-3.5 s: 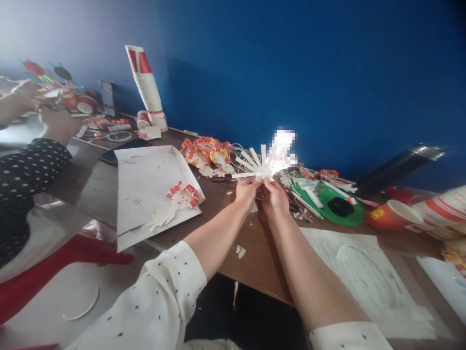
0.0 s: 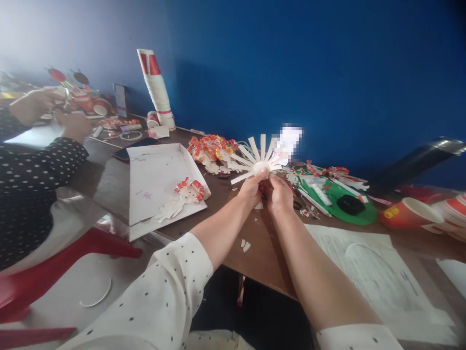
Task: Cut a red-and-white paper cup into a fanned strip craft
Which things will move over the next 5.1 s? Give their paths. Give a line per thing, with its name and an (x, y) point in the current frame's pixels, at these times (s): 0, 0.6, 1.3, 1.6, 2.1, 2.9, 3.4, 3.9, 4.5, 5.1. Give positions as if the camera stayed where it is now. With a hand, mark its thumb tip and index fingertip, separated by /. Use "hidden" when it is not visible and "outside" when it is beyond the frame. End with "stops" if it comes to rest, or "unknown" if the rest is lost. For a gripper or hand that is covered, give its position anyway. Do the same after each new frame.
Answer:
white paper cup cut into fanned strips: (261, 169) (259, 167) (260, 167) (258, 165) (276, 162) (282, 171) (278, 185) (274, 194) (269, 196) (268, 197)
left hand: (268, 168)/(266, 171) (265, 166)/(264, 169) (266, 167)/(265, 171) (264, 166)/(264, 171) (281, 172)/(278, 172) (274, 169)/(258, 150) (280, 178)/(286, 163) (278, 184)/(277, 188) (274, 185)/(272, 188) (274, 188)/(266, 189)
right hand: (270, 173)/(270, 175) (269, 172)/(267, 173) (267, 174)/(269, 174) (269, 173)/(270, 171) (280, 170)/(279, 172) (293, 168)/(293, 169) (284, 176)/(283, 177) (279, 182)/(281, 182) (274, 180)/(277, 182) (273, 180)/(273, 183)

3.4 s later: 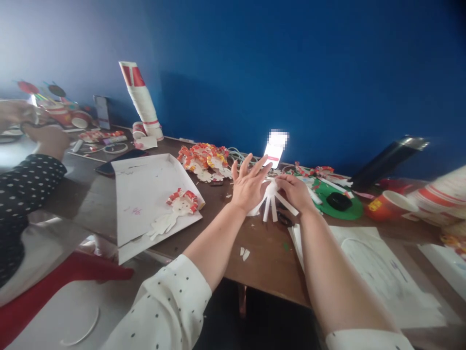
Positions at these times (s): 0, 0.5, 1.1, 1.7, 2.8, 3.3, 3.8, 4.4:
white paper cup cut into fanned strips: (271, 190) (267, 199) (263, 201) (262, 202) (260, 202) (258, 188) (256, 181) (263, 188)
black-handled scissors: (285, 219) (285, 219) (285, 219) (285, 219) (285, 219) (285, 219) (290, 211) (296, 200)
left hand: (272, 183)/(276, 168) (271, 189)/(270, 193) (267, 189)/(265, 193) (267, 193)/(260, 194) (264, 193)/(260, 194) (258, 180)/(251, 184) (253, 170)/(250, 174) (263, 180)/(259, 183)
right hand: (276, 180)/(274, 181) (271, 187)/(273, 187) (266, 185)/(269, 187) (266, 185)/(266, 187) (264, 192)/(265, 188) (278, 194)/(279, 193) unknown

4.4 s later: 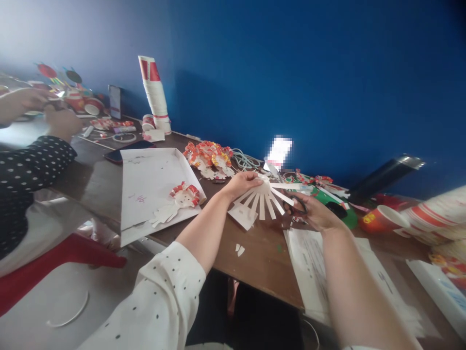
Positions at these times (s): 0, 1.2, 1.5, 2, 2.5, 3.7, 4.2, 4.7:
white paper cup cut into fanned strips: (264, 189) (264, 198) (265, 198) (265, 201) (264, 201) (264, 201) (264, 202) (263, 204)
left hand: (264, 181)/(260, 184) (268, 191)/(261, 195) (268, 192)/(262, 195) (268, 194)/(262, 196) (268, 194)/(261, 196) (267, 194)/(261, 196) (267, 197)/(260, 196) (267, 198)/(259, 197)
right hand: (287, 202)/(281, 194) (283, 211)/(286, 213) (283, 210)/(287, 214) unknown

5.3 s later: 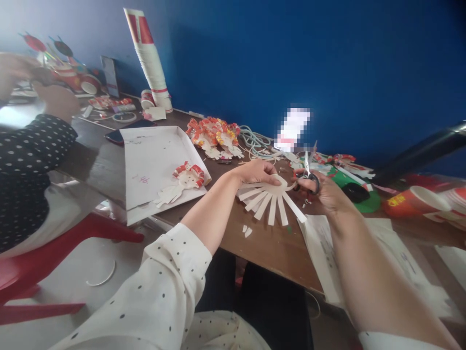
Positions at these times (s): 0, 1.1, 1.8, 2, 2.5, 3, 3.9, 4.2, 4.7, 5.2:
white paper cup cut into fanned strips: (275, 189) (309, 158) (300, 156) (302, 154) (282, 150) (283, 149) (282, 150) stops
black-handled scissors: (307, 174) (328, 170) (321, 166) (324, 167) (300, 172) (291, 174) stops
left hand: (282, 183)/(274, 181) (296, 162)/(291, 166) (288, 160)/(283, 159) (296, 159)/(296, 164) (280, 155)/(279, 158) (279, 155)/(277, 161) (279, 154)/(277, 161) (281, 154)/(277, 161) (279, 153)/(276, 159) (277, 153)/(273, 162)
right hand: (297, 179)/(298, 171) (312, 163)/(325, 164) (301, 165)/(312, 162) (302, 165)/(313, 162) (290, 165)/(288, 165) (285, 169)/(278, 174) (286, 167)/(283, 186) (285, 167)/(284, 186) (286, 168)/(287, 187) (284, 171)/(290, 190)

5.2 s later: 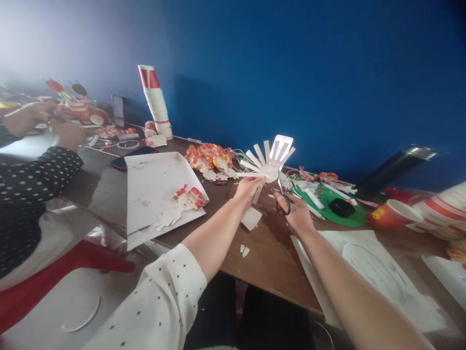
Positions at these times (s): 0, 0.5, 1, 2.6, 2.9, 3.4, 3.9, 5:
white paper cup cut into fanned strips: (269, 172) (267, 172) (278, 178) (276, 183) (269, 181) (274, 184) (271, 180) (277, 176)
black-handled scissors: (282, 194) (289, 195) (289, 206) hidden hidden (302, 210) (302, 210) hidden
left hand: (267, 175)/(264, 183) (266, 175)/(262, 181) (271, 182)/(268, 183) (278, 187)/(272, 191) (272, 181)/(265, 186) (276, 181)/(267, 186) (272, 178)/(267, 183) (275, 182)/(272, 182)
right hand: (274, 191)/(281, 208) (279, 190)/(280, 192) (289, 211)/(292, 207) (279, 182)/(276, 185) (273, 185)/(275, 184) (274, 182)/(275, 182) (271, 183)/(273, 184) (276, 182)/(276, 183)

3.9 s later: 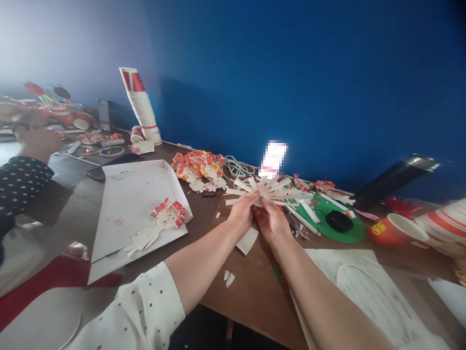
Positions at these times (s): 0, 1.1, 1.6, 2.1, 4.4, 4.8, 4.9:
white paper cup cut into fanned strips: (261, 194) (267, 190) (268, 196) stops
left hand: (261, 193)/(256, 197) (265, 197)/(262, 196) (267, 201)/(264, 198) (237, 209)/(234, 198) (269, 196)/(264, 199) stops
right hand: (260, 198)/(263, 199) (266, 198)/(267, 197) (267, 196)/(268, 195) (265, 197)/(272, 200) (269, 200)/(270, 198) stops

